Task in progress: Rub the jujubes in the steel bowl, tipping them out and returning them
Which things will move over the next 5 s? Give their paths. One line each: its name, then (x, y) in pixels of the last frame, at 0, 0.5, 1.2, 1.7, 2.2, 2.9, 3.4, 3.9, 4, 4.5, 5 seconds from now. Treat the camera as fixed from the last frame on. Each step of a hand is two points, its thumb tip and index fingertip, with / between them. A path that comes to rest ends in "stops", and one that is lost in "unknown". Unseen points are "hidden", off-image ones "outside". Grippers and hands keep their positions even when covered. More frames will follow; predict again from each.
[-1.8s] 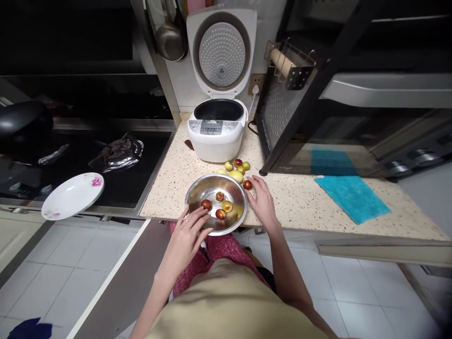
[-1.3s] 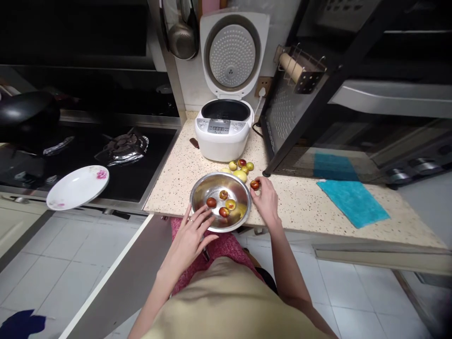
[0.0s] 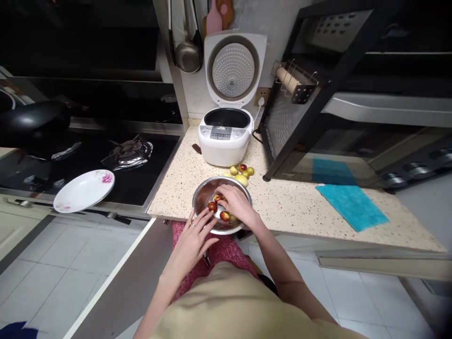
green jujube: (250, 170) (251, 171) (259, 183) (240, 199) (218, 214) stops
green jujube: (245, 174) (245, 174) (245, 174) (245, 174) (245, 174) (245, 174) (245, 174) (249, 173) (250, 172) (254, 171) (228, 196)
left hand: (218, 238)/(220, 219) (216, 236)/(221, 219) (216, 235)/(221, 219) (219, 238)/(222, 220) (212, 233)/(216, 219) (212, 232)/(216, 219) (225, 193)/(233, 187) (245, 174)/(252, 180) (245, 176)/(252, 181) (251, 173)/(259, 173) (226, 201)/(234, 193)
right hand: (220, 199)/(214, 196) (255, 177)/(247, 168) (259, 186)/(252, 179) (237, 202)/(234, 195) (216, 219)/(211, 213) (216, 217)/(215, 218) (250, 205)/(245, 206) (264, 206)/(259, 207) (264, 206)/(259, 208) (264, 206)/(257, 208) (261, 206)/(255, 207)

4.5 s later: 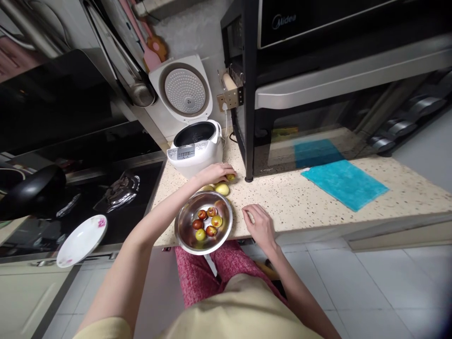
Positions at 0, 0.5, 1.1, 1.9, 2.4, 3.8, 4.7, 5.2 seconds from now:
steel bowl: (203, 222) (203, 222) (203, 222) (204, 222) (194, 225) (200, 227) stops
green jujube: (231, 177) (202, 212) (205, 220) (197, 228) stops
yellow-green jujube: hidden hidden hidden hidden (221, 204) (206, 216) stops
left hand: (229, 180)/(237, 178) (203, 218)/(210, 207) (204, 225)/(212, 214) (180, 227)/(191, 208) (173, 231)/(178, 213) (191, 240)/(189, 221) (191, 241)/(191, 223) (191, 240)/(192, 224)
right hand: (246, 211)/(241, 214) (243, 211)/(239, 214) (242, 211)/(239, 214) (235, 210)/(230, 205) (226, 210)/(219, 199) (219, 214)/(205, 213) (231, 178)/(220, 175) (234, 179)/(224, 172)

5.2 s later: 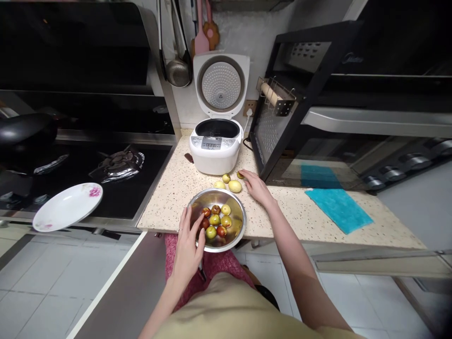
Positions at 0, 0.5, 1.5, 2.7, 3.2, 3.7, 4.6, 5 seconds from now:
red and green jujube: (240, 175) (238, 174) (216, 213) (209, 209) stops
green spotted jujube: (226, 178) (226, 178) (226, 178) (226, 178) (226, 178) (227, 191) (231, 227) (229, 230)
right hand: (247, 181)/(238, 172) (241, 178)/(233, 170) (217, 216)/(209, 213) (216, 205)/(206, 204) (231, 179)/(229, 175) unknown

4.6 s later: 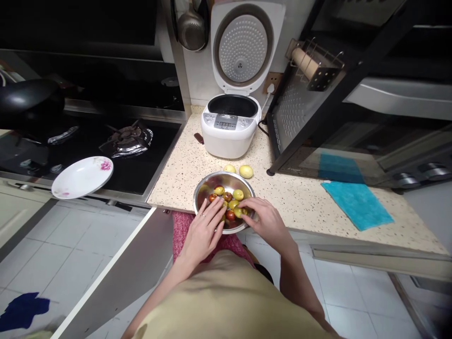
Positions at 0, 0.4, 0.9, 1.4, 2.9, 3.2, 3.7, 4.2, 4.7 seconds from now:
green spotted jujube: (239, 212) (238, 214) (240, 215) (245, 216) (245, 213) (246, 214) (250, 214) stops
large pale yellow jujube: (246, 171) (246, 171) (246, 171) (246, 171) (246, 171) (246, 171) (247, 171) (246, 171) (241, 192)
pale yellow jujube: (230, 169) (230, 169) (230, 169) (231, 166) (222, 196) (226, 194) stops
left hand: (222, 223)/(231, 207) (230, 230)/(237, 214) (218, 190)/(230, 181) (226, 170)/(237, 171) (219, 204)/(228, 192) (229, 197)/(239, 184) (249, 175)/(255, 166) (246, 179)/(253, 171) (248, 202)/(251, 186)
right hand: (242, 213)/(238, 209) (241, 211)/(235, 213) (240, 215)/(236, 216) (243, 222)/(237, 224) (240, 217)/(236, 221) (241, 216)/(237, 221) (244, 219)/(239, 220) stops

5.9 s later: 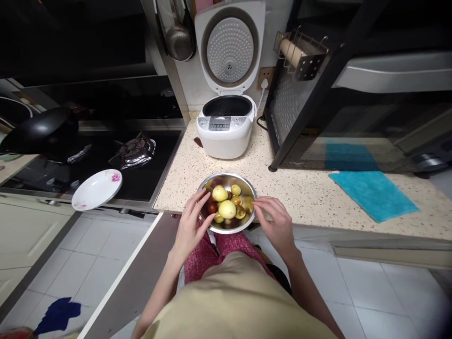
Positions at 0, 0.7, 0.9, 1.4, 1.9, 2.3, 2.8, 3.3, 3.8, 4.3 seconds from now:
steel bowl: (227, 202) (227, 202) (235, 198) (252, 182) (254, 173) (253, 170) (256, 168) (261, 170) (270, 176) (289, 188)
large pale yellow jujube: (227, 209) (226, 208) (231, 203) (240, 188) (231, 181) (230, 186) (230, 186) (231, 187) (235, 190) hidden
left hand: (213, 215)/(213, 194) (226, 215)/(217, 191) (232, 209)/(223, 184) (251, 193)/(238, 168) (245, 186)/(236, 166) (245, 189)/(234, 166) (246, 190)/(234, 165) (246, 192)/(236, 167) (250, 197)/(242, 170) (259, 193)/(260, 171)
right hand: (257, 206)/(250, 206) (248, 203)/(252, 211) (256, 198)/(262, 209) (269, 177)/(278, 192) (272, 162)/(281, 172) (270, 156)/(277, 165) (269, 154)/(275, 162) (274, 157)/(278, 164) (284, 165)/(289, 174) (315, 182)/(323, 198)

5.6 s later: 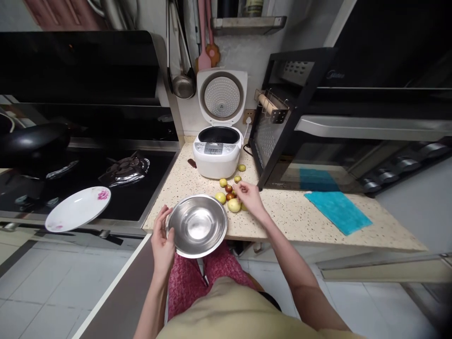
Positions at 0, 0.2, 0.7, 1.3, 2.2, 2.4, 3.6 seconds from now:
steel bowl: (197, 225) (199, 225) (210, 219) (203, 227) stops
yellow-green jujube: (242, 168) (242, 168) (240, 168) (208, 208) (200, 218) stops
green jujube: (251, 200) (251, 200) (251, 200) (251, 200) (251, 200) (251, 200) (223, 210)
left hand: (177, 224)/(171, 211) (178, 225)/(177, 214) (194, 228)/(197, 220) (181, 239)/(191, 222) (189, 230)/(192, 222) (189, 231)/(192, 222) (191, 234)/(196, 225)
right hand: (233, 184)/(237, 194) (242, 169)/(240, 169) (239, 171)/(239, 166) (214, 212)/(207, 211) (246, 202)/(240, 198) (253, 205)/(249, 198) (224, 213)/(219, 204)

